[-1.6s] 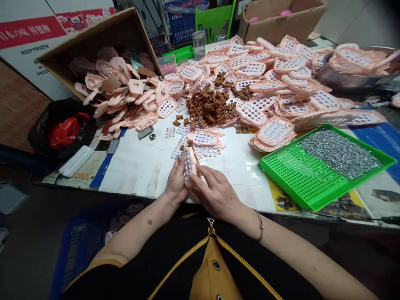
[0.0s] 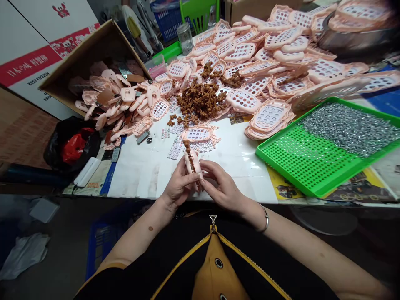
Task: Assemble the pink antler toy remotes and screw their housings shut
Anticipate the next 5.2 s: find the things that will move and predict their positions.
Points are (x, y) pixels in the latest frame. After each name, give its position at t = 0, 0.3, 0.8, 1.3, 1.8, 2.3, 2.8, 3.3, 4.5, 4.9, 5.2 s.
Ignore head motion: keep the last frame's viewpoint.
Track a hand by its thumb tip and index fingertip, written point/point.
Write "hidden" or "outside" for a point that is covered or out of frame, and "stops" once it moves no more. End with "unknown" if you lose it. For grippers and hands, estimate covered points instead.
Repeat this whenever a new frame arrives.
pink back housing with antlers and circuit board: (196, 167) (196, 166) (201, 166) (196, 170) (193, 168) (193, 171) (195, 169) (197, 172) (191, 170) (179, 170) (183, 173)
pink front housing with keypad holes: (189, 167) (189, 167) (194, 166) (196, 173) (190, 169) (190, 171) (191, 169) (195, 170) (223, 161) (231, 162) (231, 162)
white keypad button sheet: hidden hidden (192, 165) (196, 170) (190, 166) (194, 170) (197, 170) (200, 169) (194, 171) stops
left hand: (200, 173)/(196, 154) (202, 177)/(195, 155) (207, 176)/(195, 152) (184, 155)/(204, 156) (170, 153)/(196, 153) (179, 160)/(194, 152) (203, 177)/(199, 151) (204, 180)/(201, 154) (189, 174)/(196, 158) (177, 171)/(181, 158) (175, 169)/(183, 157)
right hand: (201, 182)/(198, 164) (201, 183)/(196, 164) (205, 182)/(204, 156) (209, 176)/(203, 162) (206, 175)/(204, 163) (199, 188)/(199, 163) (204, 188)/(201, 167) (210, 189)/(207, 165) (240, 174)/(233, 164) unknown

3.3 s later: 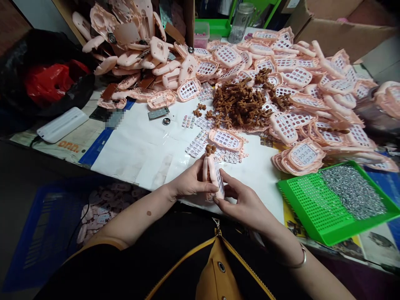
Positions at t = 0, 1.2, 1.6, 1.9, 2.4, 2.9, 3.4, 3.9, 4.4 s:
pink back housing with antlers and circuit board: (207, 174) (202, 170) (190, 166) (199, 174) (202, 177) (200, 176) (197, 171) (196, 168) (190, 164)
pink front housing with keypad holes: (216, 177) (247, 178) (257, 181) stops
left hand: (218, 188)/(217, 157) (200, 175)/(210, 160) (191, 167)/(194, 153) (196, 168)/(202, 155) (204, 173)/(207, 158) (206, 172)/(204, 161) (204, 166)/(203, 160) (202, 164)/(201, 157) (190, 159)/(198, 156)
right hand: (216, 197)/(215, 170) (250, 192)/(244, 180) unknown

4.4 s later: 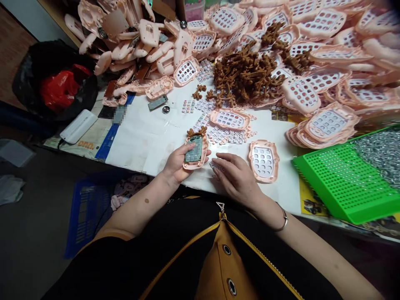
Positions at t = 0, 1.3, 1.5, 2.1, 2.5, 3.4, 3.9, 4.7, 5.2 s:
pink back housing with antlers and circuit board: (195, 151) (219, 159) (223, 159) (247, 166) (278, 168) (274, 159) (306, 203) (309, 190) (291, 165)
left hand: (195, 145)/(202, 141) (227, 158)/(215, 141) (232, 159)/(222, 143) (267, 168)/(255, 152) (303, 175)/(286, 155) (292, 161)/(283, 149) (298, 212)/(338, 200) (321, 208)/(326, 188) (314, 169)/(298, 154)
right hand: (218, 171)/(211, 160) (220, 171)/(217, 161) (224, 169)/(220, 167) (292, 208)/(295, 171) unknown

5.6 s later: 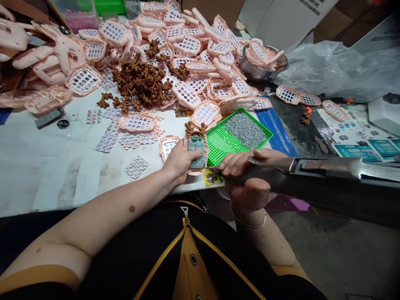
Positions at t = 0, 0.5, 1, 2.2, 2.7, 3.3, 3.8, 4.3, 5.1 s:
pink back housing with antlers and circuit board: (196, 152) (197, 153) (197, 153) (130, 151) (97, 172) (86, 175) stops
pink front housing with keypad holes: (169, 148) (169, 148) (169, 148) (169, 148) (169, 148) (169, 148) (169, 148) (172, 154) (149, 156)
white keypad button sheet: (136, 167) (136, 167) (136, 167) (136, 167) (136, 167) (136, 167) hidden hidden (157, 151)
dark electric screwdriver: (316, 183) (314, 183) (314, 185) (277, 175) stops
left hand: (205, 152)/(197, 144) (205, 151)/(197, 143) (206, 151)/(197, 142) (131, 137)/(136, 135) (97, 150)/(100, 154) (95, 163)/(95, 157) (158, 176)/(158, 162) (168, 178)/(169, 165) (137, 144)/(163, 148)

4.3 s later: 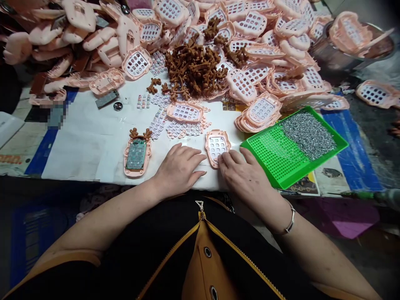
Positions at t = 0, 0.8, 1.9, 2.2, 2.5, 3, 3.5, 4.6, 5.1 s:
pink front housing with keypad holes: (217, 148) (203, 148) (171, 157) (180, 164) (183, 167) (181, 168) (185, 169) (183, 159) (184, 163)
white keypad button sheet: hidden (204, 143) (212, 146) (215, 146) (203, 154) (185, 163) (188, 165) (183, 155) (184, 158)
small pale pink button strip: hidden hidden (179, 170) (185, 174) (188, 178) (188, 180) (189, 182) (183, 173) (183, 175)
left hand: (204, 171)/(205, 158) (185, 133)/(205, 140) (161, 139)/(181, 138) (174, 146)/(188, 147) (178, 147)/(192, 150) (187, 157)/(190, 151) (193, 166)/(192, 154) (186, 161)/(184, 146) (187, 164)/(184, 148)
right hand: (225, 166)/(221, 163) (210, 174)/(203, 169) (222, 154)/(220, 150) (229, 145)/(228, 148) (216, 161)/(213, 157) (195, 177)/(187, 172) (198, 157)/(198, 159) unknown

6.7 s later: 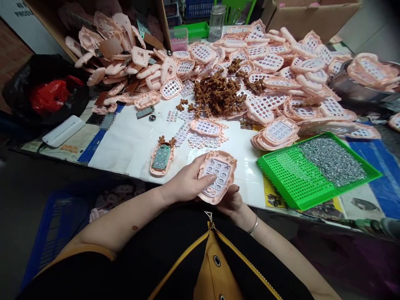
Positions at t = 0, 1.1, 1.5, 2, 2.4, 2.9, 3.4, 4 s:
pink back housing with antlers and circuit board: (162, 157) (168, 159) (176, 156) (180, 150) (178, 152) (171, 152) (177, 155) (181, 157)
pink front housing with keypad holes: (216, 177) (189, 146) (193, 145) (208, 142) (209, 147) (210, 152) (200, 157) (194, 158)
white keypad button sheet: (217, 173) (190, 144) (194, 143) (209, 140) (209, 145) (212, 150) (201, 154) (193, 155)
small pale pink button strip: (211, 192) (183, 157) (187, 155) (201, 156) (202, 162) (206, 165) (197, 169) hidden
left hand: (217, 177)/(216, 157) (161, 144)/(159, 141) (172, 146)/(169, 142) (176, 142)/(177, 135) (167, 147)/(191, 146) (158, 144)/(183, 140) (171, 152)/(184, 143) (189, 160)/(189, 140)
right hand: (236, 186)/(201, 167) (196, 145)/(188, 137) (202, 141)/(191, 138) (222, 146)/(205, 134) (225, 152)/(200, 142) (226, 154)/(205, 146) (206, 159)/(197, 148) (190, 161)/(191, 150)

